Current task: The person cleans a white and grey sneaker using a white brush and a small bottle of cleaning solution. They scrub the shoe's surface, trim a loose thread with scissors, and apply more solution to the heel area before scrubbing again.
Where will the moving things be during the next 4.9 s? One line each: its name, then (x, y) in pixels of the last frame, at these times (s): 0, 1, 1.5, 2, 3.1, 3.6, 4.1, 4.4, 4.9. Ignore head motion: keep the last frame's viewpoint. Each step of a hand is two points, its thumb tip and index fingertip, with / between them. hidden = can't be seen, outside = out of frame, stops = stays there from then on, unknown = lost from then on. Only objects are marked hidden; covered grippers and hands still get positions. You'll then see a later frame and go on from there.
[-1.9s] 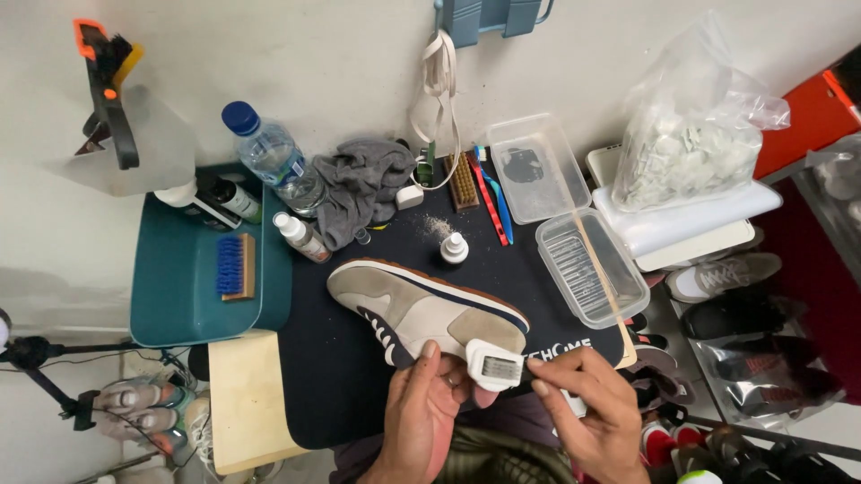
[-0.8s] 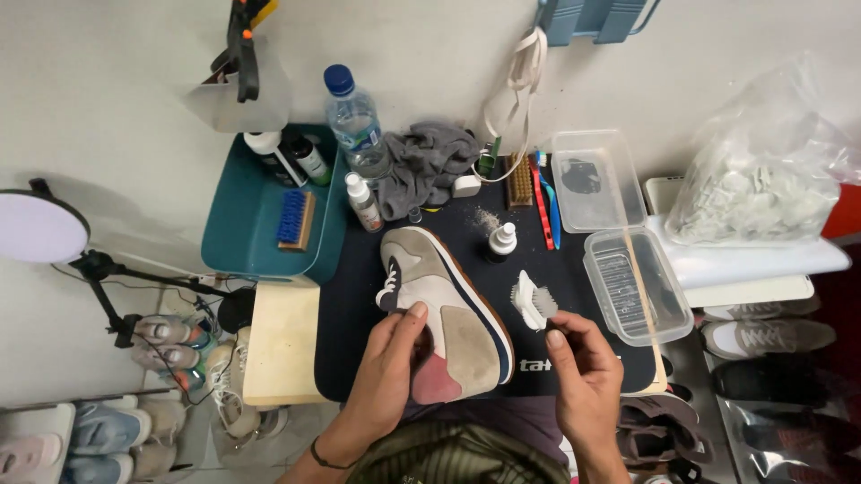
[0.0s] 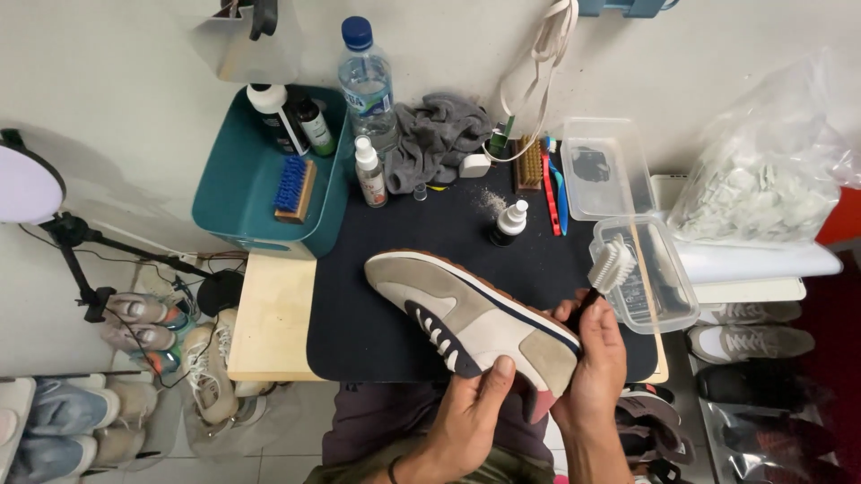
white and grey sneaker: (478, 325) (464, 299) (454, 299) (449, 296) (440, 292) stops
white brush with black handle: (601, 280) (564, 247) (500, 276) (549, 287) (544, 302) (541, 300) (579, 319) (530, 318) (534, 318)
left hand: (509, 360)/(523, 324) (453, 253)/(463, 240) (444, 246)/(446, 253) (443, 245)/(447, 261) (509, 340)/(496, 269) (505, 333)/(493, 271) stops
right hand: (593, 306)/(579, 306) (568, 265)/(555, 266) (524, 276)/(518, 284) (571, 296)/(569, 298) (561, 318)/(563, 308) (557, 317)/(560, 307) (590, 335)/(590, 325) (551, 334)/(547, 319) (554, 333)/(552, 321)

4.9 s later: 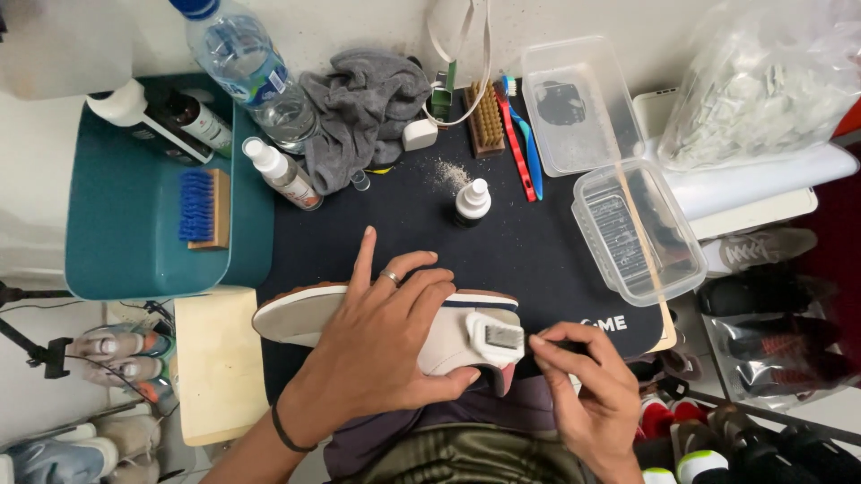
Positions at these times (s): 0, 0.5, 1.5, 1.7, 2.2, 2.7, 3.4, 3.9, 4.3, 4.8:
white and grey sneaker: (390, 333) (390, 334) (394, 334) (394, 335) (394, 335) (396, 334) (398, 335) (403, 335) (409, 333) (409, 331)
white brush with black handle: (513, 339) (518, 324) (517, 371) (536, 315) (512, 359) (524, 347) (529, 360) (528, 348) (545, 323) (551, 360)
left hand: (476, 375)/(453, 293) (477, 373)/(454, 292) (473, 370)/(457, 291) (480, 372)/(454, 293) (474, 374)/(456, 294) (478, 370)/(457, 293) (480, 372)/(461, 295) (484, 370)/(463, 295) (487, 373)/(467, 294) (485, 374)/(471, 292)
right hand: (539, 353)/(534, 341) (546, 339)/(539, 328) (552, 377)/(539, 364) (562, 332)/(558, 319) (549, 372)/(534, 360) (542, 367)/(538, 354) (548, 380)/(543, 369) (551, 368)/(544, 357) (566, 345)/(562, 333) (564, 379)/(561, 367)

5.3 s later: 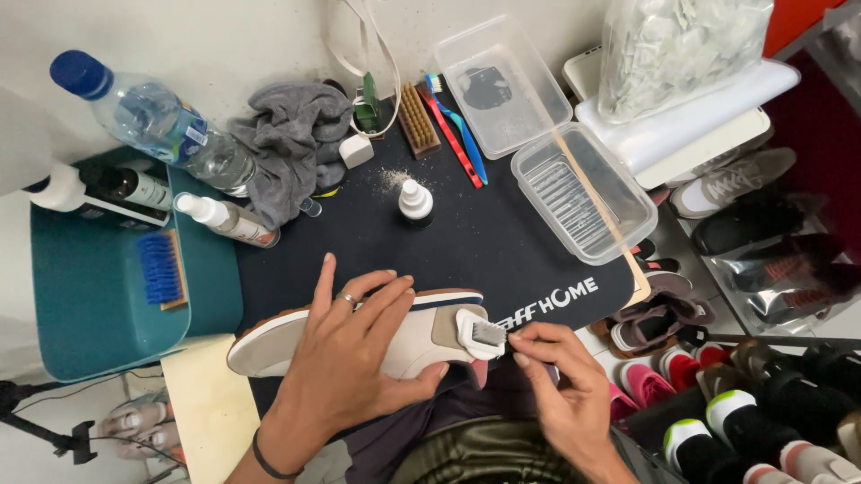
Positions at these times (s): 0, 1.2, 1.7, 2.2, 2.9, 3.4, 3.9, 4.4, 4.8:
white brush with black handle: (495, 337) (471, 312) (502, 309) (497, 366) (491, 369) (487, 338) (500, 318) (532, 311) (495, 347)
right hand: (519, 354)/(510, 344) (507, 326)/(489, 316) (530, 326)/(520, 316) (524, 374)/(510, 366) (524, 368)/(507, 364) (514, 351)/(504, 345) (521, 341)/(514, 328) (551, 335)/(547, 323) (517, 366)/(509, 356)

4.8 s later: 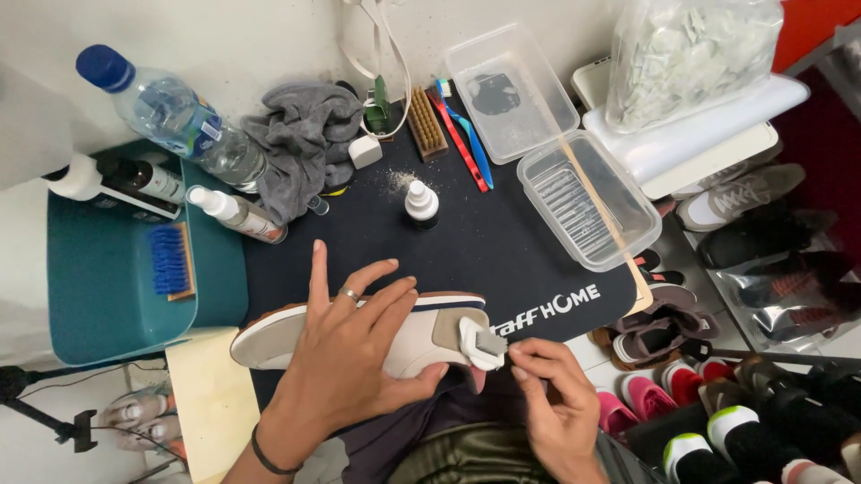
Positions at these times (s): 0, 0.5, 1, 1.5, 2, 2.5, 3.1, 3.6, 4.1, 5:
white brush with black handle: (496, 347) (474, 324) (469, 309) (509, 305) (521, 326) (499, 373) (491, 337) (473, 331) (497, 332) (512, 322)
right hand: (518, 367)/(510, 357) (509, 338)/(497, 334) (505, 321)/(489, 314) (535, 326)/(525, 313) (539, 345)/(534, 334) (526, 378)/(513, 373) (532, 345)/(518, 344) (517, 336)/(496, 334) (521, 348)/(515, 343) (535, 343)/(529, 332)

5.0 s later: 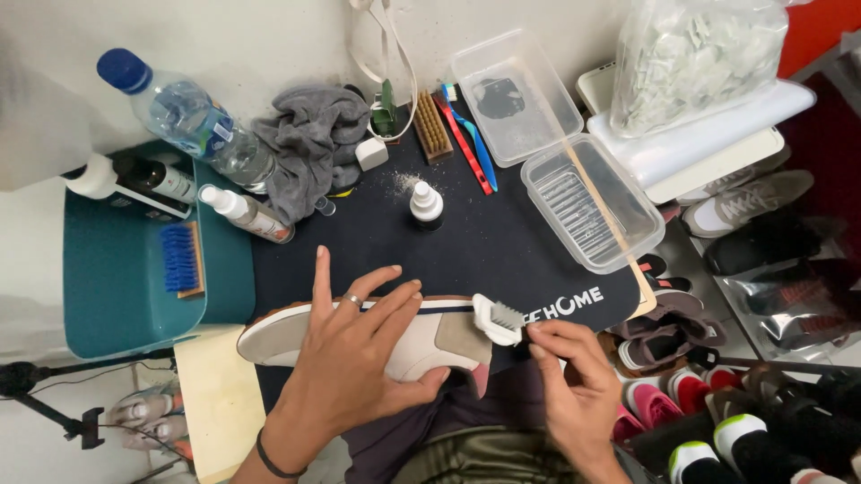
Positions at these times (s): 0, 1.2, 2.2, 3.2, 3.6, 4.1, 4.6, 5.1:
white and grey sneaker: (373, 343) (372, 346) (162, 391) (162, 391) (162, 391) (162, 391) (162, 391) (385, 351)
white brush with black handle: (514, 323) (485, 249) hidden hidden hidden hidden (501, 256) (501, 256)
black-handled scissors: hidden hidden hidden hidden outside outside (428, 247) (508, 284)
left hand: (450, 365)/(419, 304) (417, 333)/(401, 301) (112, 295)/(121, 288) outside outside outside/(11, 268) (413, 331)/(387, 301) (495, 439)/(484, 386)
right hand: (537, 344)/(531, 333) (526, 287)/(506, 271) (228, 297)/(208, 279) outside outside (0, 231)/outside (454, 285)/(445, 260) (494, 303)/(499, 304)

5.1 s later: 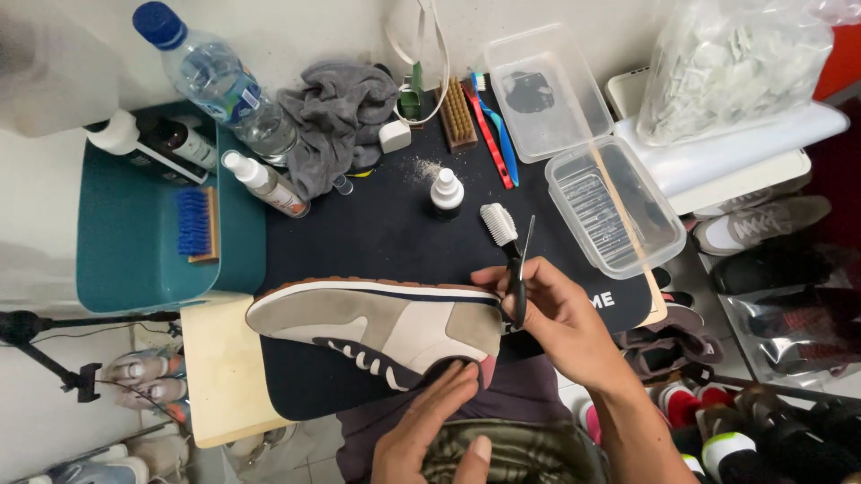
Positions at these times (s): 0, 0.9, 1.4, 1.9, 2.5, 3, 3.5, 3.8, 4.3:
white and grey sneaker: (387, 329) (402, 319) (394, 316) (388, 317) (389, 317) (394, 323) stops
black-handled scissors: (521, 280) (551, 362) (550, 373) (537, 370) (541, 365) (548, 369) stops
left hand: (488, 428)/(482, 376) (481, 369)/(482, 333) (466, 374)/(450, 326) (459, 371)/(452, 334) (466, 373)/(452, 326) (475, 377)/(467, 332) (478, 381)/(473, 339) (478, 386)/(471, 345) (480, 386)/(476, 347)
right hand: (505, 296)/(509, 299) (535, 387)/(561, 382) (546, 413)/(580, 395) (531, 404)/(565, 385) (543, 390)/(571, 384) (544, 400)/(583, 387) (551, 402)/(589, 381) (546, 396)/(585, 376) (558, 391)/(589, 380)

